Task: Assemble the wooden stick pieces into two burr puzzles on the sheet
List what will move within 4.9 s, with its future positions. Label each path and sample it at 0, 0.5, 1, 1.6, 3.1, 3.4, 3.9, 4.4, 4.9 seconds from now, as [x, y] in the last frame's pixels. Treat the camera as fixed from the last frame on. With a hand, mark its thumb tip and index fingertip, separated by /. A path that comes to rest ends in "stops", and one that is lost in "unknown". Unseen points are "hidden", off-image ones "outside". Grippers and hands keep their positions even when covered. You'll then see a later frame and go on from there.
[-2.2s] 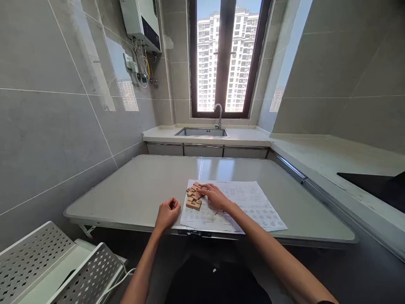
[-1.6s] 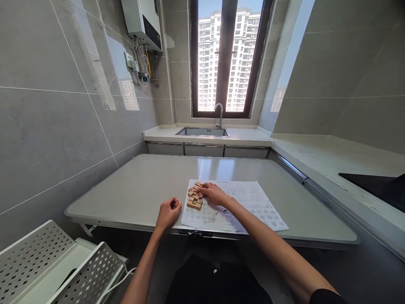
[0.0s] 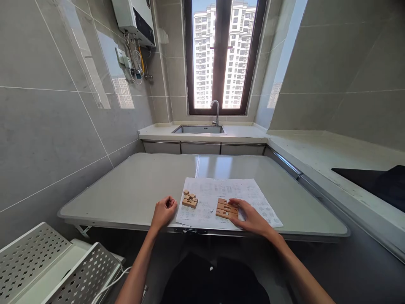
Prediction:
dark notched wooden slat: [226, 215] [227, 215] [227, 215] [227, 215] [224, 216] [221, 201] [221, 201] stops
dark notched wooden slat: [227, 209] [228, 208] [228, 208] [228, 208] [231, 205] [233, 194] [228, 194] stops
left hand: [176, 202]/[171, 208] [176, 202]/[171, 207] [177, 201]/[171, 207] [217, 218]/[215, 218] [223, 216]/[218, 216] [217, 204]/[214, 207] [215, 200]/[213, 204] [216, 202]/[216, 209] [214, 200]/[214, 206]
right hand: [233, 218]/[230, 201] [239, 205]/[237, 200] [238, 206]/[236, 201] [236, 207]/[234, 203] [237, 208]/[240, 209] [238, 200]/[241, 203] [233, 199]/[228, 197] [231, 202]/[227, 191] [229, 204]/[227, 189]

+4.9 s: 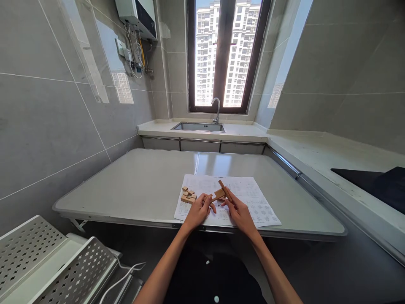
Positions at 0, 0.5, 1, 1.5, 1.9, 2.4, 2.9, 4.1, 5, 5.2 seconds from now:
dark notched wooden slat: [225, 190] [225, 190] [224, 191] [225, 192] [224, 192] [224, 192] [223, 193] [218, 196] stops
right hand: [228, 201]/[226, 186] [227, 201]/[226, 187] [227, 202]/[225, 187] [227, 202]/[225, 187] [227, 202]/[224, 188] [228, 202]/[224, 188] [225, 204]/[223, 189] [222, 208]/[218, 192] [232, 202]/[230, 197] [231, 203]/[230, 200]

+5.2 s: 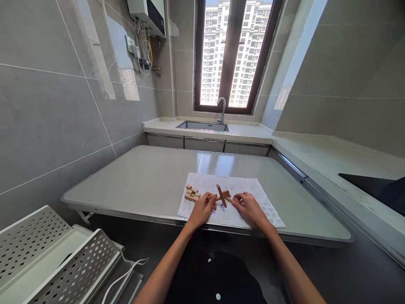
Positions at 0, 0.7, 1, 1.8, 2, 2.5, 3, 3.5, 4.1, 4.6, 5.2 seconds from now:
dark notched wooden slat: [223, 196] [221, 195] [220, 196] [219, 195] [220, 195] [222, 196] [223, 196] [223, 196] [225, 193] [250, 181] [252, 182]
dark notched wooden slat: [221, 195] [222, 196] [222, 199] [223, 193] [223, 194] [224, 194] [226, 195] [224, 195] [227, 191] [250, 182] [252, 182]
dark notched wooden slat: [232, 200] [229, 193] [225, 192] [221, 197] [222, 196] [222, 196] [222, 197] [221, 196] [225, 192] [250, 184] [252, 184]
left hand: [217, 196]/[217, 203] [217, 200]/[220, 199] [217, 200]/[220, 199] [216, 200]/[218, 196] [215, 199]/[214, 189] [215, 199]/[214, 189] [216, 200]/[217, 191] [216, 199]/[217, 192] [218, 207]/[216, 187] [217, 208]/[219, 195] [217, 208]/[220, 198]
right hand: [234, 202]/[233, 199] [233, 196]/[232, 188] [230, 195]/[231, 189] [225, 199]/[230, 200] [225, 199]/[228, 201] [225, 200]/[226, 201] [225, 202]/[228, 203] [223, 201]/[227, 203] [228, 197]/[231, 197] [248, 182]/[253, 183] [252, 185]/[254, 184]

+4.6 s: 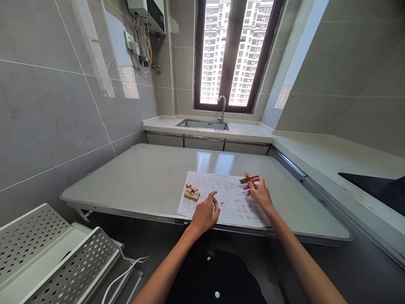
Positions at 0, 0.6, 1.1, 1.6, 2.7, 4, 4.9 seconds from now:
pale notched wooden block: [190, 197] [190, 197] [190, 197] [190, 197] [192, 192] [196, 193] [202, 199]
pale notched wooden block: [192, 193] [192, 193] [192, 193] [192, 193] [195, 189] [199, 191] [209, 199]
pale notched wooden block: [191, 187] [191, 187] [191, 187] [191, 187] [194, 184] [202, 186] [213, 193]
left hand: [216, 206]/[218, 193] [217, 206]/[219, 197] [217, 205]/[220, 198] [218, 205]/[223, 203] [202, 193]/[194, 178] [204, 198]/[200, 181] [208, 208]/[203, 192]
right hand: [247, 181]/[252, 182] [252, 184]/[254, 183] [236, 198]/[235, 200] [238, 196]/[237, 198] [238, 195]/[237, 198] [238, 195]/[237, 198] [229, 197]/[227, 195]

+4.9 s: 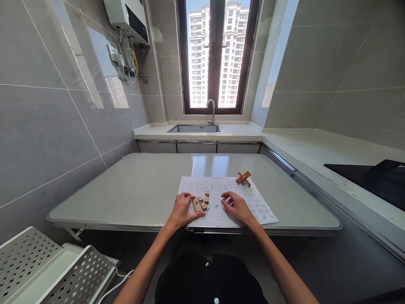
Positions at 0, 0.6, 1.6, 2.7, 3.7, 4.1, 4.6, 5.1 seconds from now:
pale notched wooden block: [202, 203] [202, 203] [202, 205] [194, 201] stops
right hand: [223, 200]/[221, 198] [208, 203]/[208, 189] [202, 210]/[205, 206] [199, 202]/[199, 199] [199, 200]/[199, 199] [199, 201]/[199, 199] [208, 200]/[208, 196] [201, 203]/[200, 200]

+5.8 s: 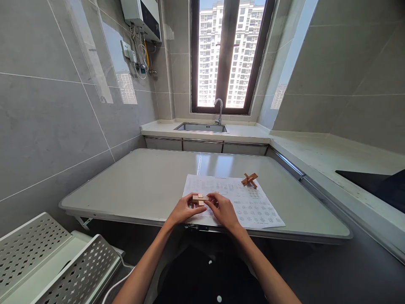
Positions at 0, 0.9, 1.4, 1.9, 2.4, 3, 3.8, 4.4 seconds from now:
pale notched wooden block: [216, 203] [216, 203] [216, 200] [214, 199] [204, 201] stops
right hand: [206, 201]/[206, 198] [215, 198]/[215, 196] [215, 203]/[215, 198] [220, 202]/[218, 197] [210, 202]/[204, 197] [209, 201]/[202, 197] [210, 196]/[206, 193] [208, 198]/[210, 209]

